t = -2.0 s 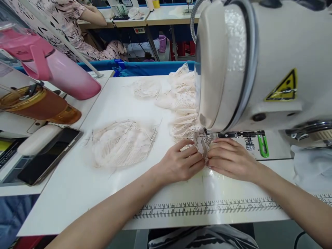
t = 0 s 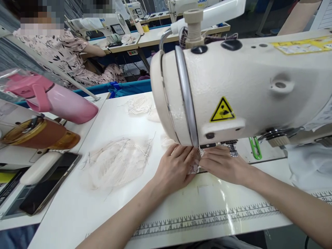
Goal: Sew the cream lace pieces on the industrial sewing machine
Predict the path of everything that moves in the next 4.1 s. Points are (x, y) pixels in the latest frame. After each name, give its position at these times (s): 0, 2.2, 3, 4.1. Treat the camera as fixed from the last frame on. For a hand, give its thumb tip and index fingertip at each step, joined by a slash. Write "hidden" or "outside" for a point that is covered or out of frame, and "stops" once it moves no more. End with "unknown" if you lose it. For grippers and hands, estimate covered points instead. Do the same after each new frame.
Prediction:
cream lace piece: (191, 159) (181, 145) stops
right hand: (206, 161)/(205, 167) (208, 156)/(197, 153) (222, 151)/(203, 148) (205, 157)/(201, 150)

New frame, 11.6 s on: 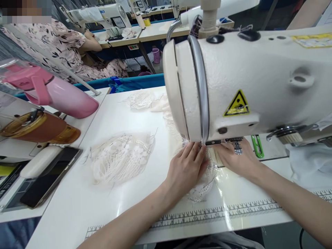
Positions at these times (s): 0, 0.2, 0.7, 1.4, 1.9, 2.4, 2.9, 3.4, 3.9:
cream lace piece: (197, 172) (199, 168) (195, 155) (195, 155) (191, 149) (193, 151) (194, 151) (194, 150) (192, 149)
left hand: (208, 160)/(207, 146) (211, 172)/(210, 162) (188, 175)/(190, 174) (203, 171)/(202, 169) (199, 167)/(201, 169) (199, 170)/(205, 165) (200, 169)/(207, 162) (200, 167)/(210, 157) (189, 163)/(200, 159)
right hand: (226, 146)/(208, 146) (223, 153)/(213, 159) (220, 161)/(213, 162) (215, 162)/(213, 167) (214, 165)/(209, 167) (212, 165)/(206, 165) (213, 162)/(208, 163) (215, 156)/(211, 155) (208, 161)/(200, 164)

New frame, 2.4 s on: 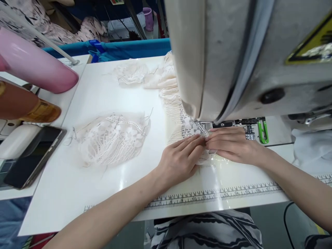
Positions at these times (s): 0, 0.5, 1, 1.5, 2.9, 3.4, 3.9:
cream lace piece: (193, 133) (194, 134) (194, 133) (191, 132) (192, 130) (187, 126) (187, 125)
left hand: (199, 154)/(205, 149) (200, 152)/(208, 146) (200, 150)/(211, 141) (188, 147)/(200, 143) (199, 144)/(205, 131) (199, 144)/(207, 132) (196, 142)/(200, 137)
right hand: (213, 149)/(207, 149) (215, 146)/(209, 147) (218, 139)/(212, 139) (208, 144)/(199, 147) (215, 132)/(209, 135) (213, 132)/(208, 132) unknown

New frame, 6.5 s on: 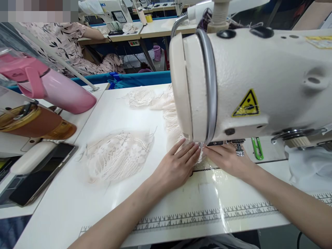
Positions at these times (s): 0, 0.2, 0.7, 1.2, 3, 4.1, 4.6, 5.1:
cream lace piece: (188, 147) (187, 145) (186, 144) (185, 142) (180, 139) (191, 131) (185, 130) (185, 130)
cream lace piece: (117, 156) (117, 156) (117, 156) (117, 156) (117, 156) (117, 156) (109, 159) (191, 165)
left hand: (194, 163)/(202, 151) (192, 160)/(199, 150) (194, 159)/(198, 148) (199, 160)/(200, 147) (197, 157)/(199, 149) (195, 124)/(193, 121) (133, 160)/(137, 155) (180, 170)/(186, 175)
right hand: (213, 151)/(204, 149) (207, 156)/(202, 156) (211, 154)/(201, 156) unknown

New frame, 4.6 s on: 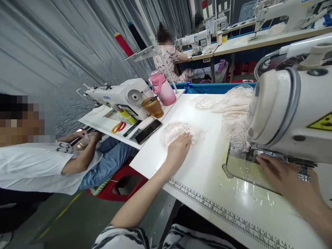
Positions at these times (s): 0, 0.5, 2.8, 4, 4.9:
cream lace piece: (179, 135) (238, 163) stops
left hand: (191, 141)/(194, 139) (227, 161)/(229, 169) (226, 202)/(234, 182) (237, 162)/(253, 159) (234, 164)/(251, 158)

